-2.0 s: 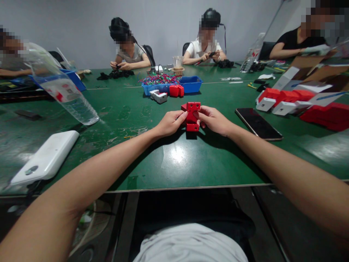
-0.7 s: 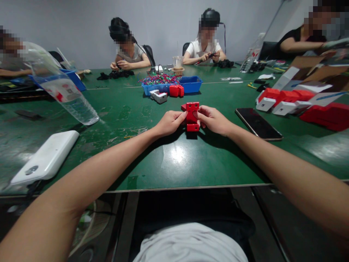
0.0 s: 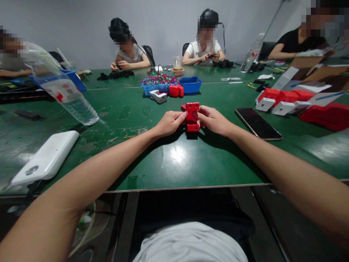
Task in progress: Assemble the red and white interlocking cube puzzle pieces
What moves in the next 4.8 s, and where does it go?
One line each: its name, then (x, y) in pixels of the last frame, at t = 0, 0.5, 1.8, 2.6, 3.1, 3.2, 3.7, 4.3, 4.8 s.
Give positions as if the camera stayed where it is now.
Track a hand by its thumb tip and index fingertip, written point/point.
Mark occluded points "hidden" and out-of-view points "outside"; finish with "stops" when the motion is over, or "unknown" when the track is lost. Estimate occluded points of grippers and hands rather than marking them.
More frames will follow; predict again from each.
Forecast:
red U-shaped puzzle piece with holes: (193, 117) (192, 117) (194, 117) (190, 123) (190, 122) (190, 121) (190, 114) (181, 113) (182, 111)
flat red puzzle piece: (183, 108) (183, 108) (183, 108) (183, 108) (183, 108) (183, 108) (183, 108) (183, 108) (189, 103)
left hand: (190, 113)/(184, 126) (190, 113)/(183, 126) (198, 128)/(195, 120) (191, 119)/(192, 121) (195, 133)/(192, 125) (194, 131)/(192, 123) (191, 126)/(188, 110) (188, 125)/(178, 102) (187, 125)/(180, 102)
right hand: (192, 113)/(194, 117) (190, 119)/(193, 116) (191, 115)/(197, 116) (189, 120)/(196, 116) (192, 115)/(195, 120) (190, 117)/(194, 123) (192, 116)/(193, 121) (194, 116)/(191, 111) (186, 111)/(186, 101)

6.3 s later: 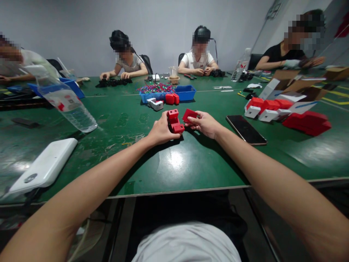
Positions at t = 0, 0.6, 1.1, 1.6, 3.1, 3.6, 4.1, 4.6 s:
right hand: (187, 119)/(188, 115) (186, 120)/(188, 116) (189, 126)/(190, 116) (185, 120)/(189, 114) (194, 111)/(190, 117) (194, 109)/(190, 116) (190, 116)/(188, 115) (187, 121)/(187, 114)

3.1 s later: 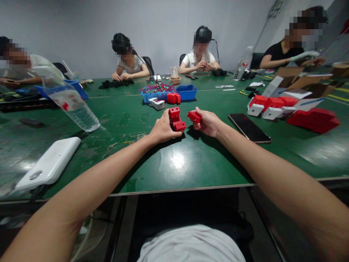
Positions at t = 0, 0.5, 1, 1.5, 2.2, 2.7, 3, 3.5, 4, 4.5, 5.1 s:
flat red puzzle piece: (194, 116) (194, 116) (192, 117) (190, 115) (191, 114) (189, 114) (190, 114) (198, 111) (198, 112) (193, 115) (191, 114)
right hand: (195, 108)/(191, 114) (195, 106)/(191, 112) (191, 113)/(189, 112) (188, 118)/(188, 111) (193, 103)/(189, 113) (185, 113)/(187, 116) (187, 114)/(187, 114) (197, 105)/(198, 115) (194, 108)/(198, 117) (196, 107)/(187, 115) (187, 121)/(187, 112)

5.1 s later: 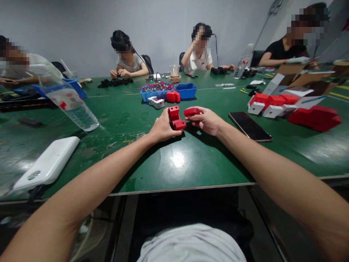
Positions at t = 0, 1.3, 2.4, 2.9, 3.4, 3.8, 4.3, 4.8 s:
right hand: (188, 119)/(188, 110) (185, 121)/(187, 117) (188, 124)/(186, 114) (184, 123)/(184, 108) (180, 119)/(187, 113) (183, 118)/(191, 113) (189, 115)/(188, 112) (186, 123)/(187, 113)

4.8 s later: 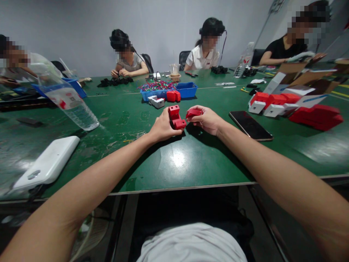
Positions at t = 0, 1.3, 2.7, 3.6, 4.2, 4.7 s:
right hand: (188, 121)/(189, 112) (187, 125)/(187, 118) (183, 107)/(189, 116) (186, 111)/(188, 109) (186, 113)/(191, 109) (186, 114)/(191, 110)

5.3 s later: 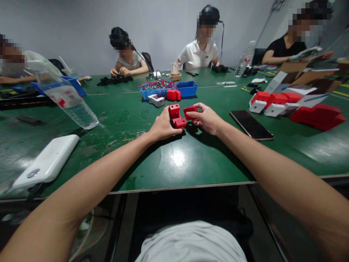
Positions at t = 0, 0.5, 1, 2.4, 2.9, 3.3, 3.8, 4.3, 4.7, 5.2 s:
flat red puzzle piece: (191, 113) (189, 113) (189, 113) (185, 103) (178, 115) (181, 109) (180, 111) (182, 112) stops
left hand: (182, 130)/(176, 109) (182, 130)/(176, 108) (182, 129)/(176, 108) (182, 129)/(176, 107) (182, 128)/(175, 106) (180, 127)/(173, 103) (178, 128)/(172, 100) stops
right hand: (186, 114)/(192, 109) (185, 113)/(191, 107) (186, 107)/(189, 108) (183, 113)/(185, 97) (180, 120)/(177, 105) (183, 118)/(179, 103) (183, 119)/(178, 104) (184, 121)/(180, 107) (182, 124)/(180, 109) (183, 123)/(180, 110)

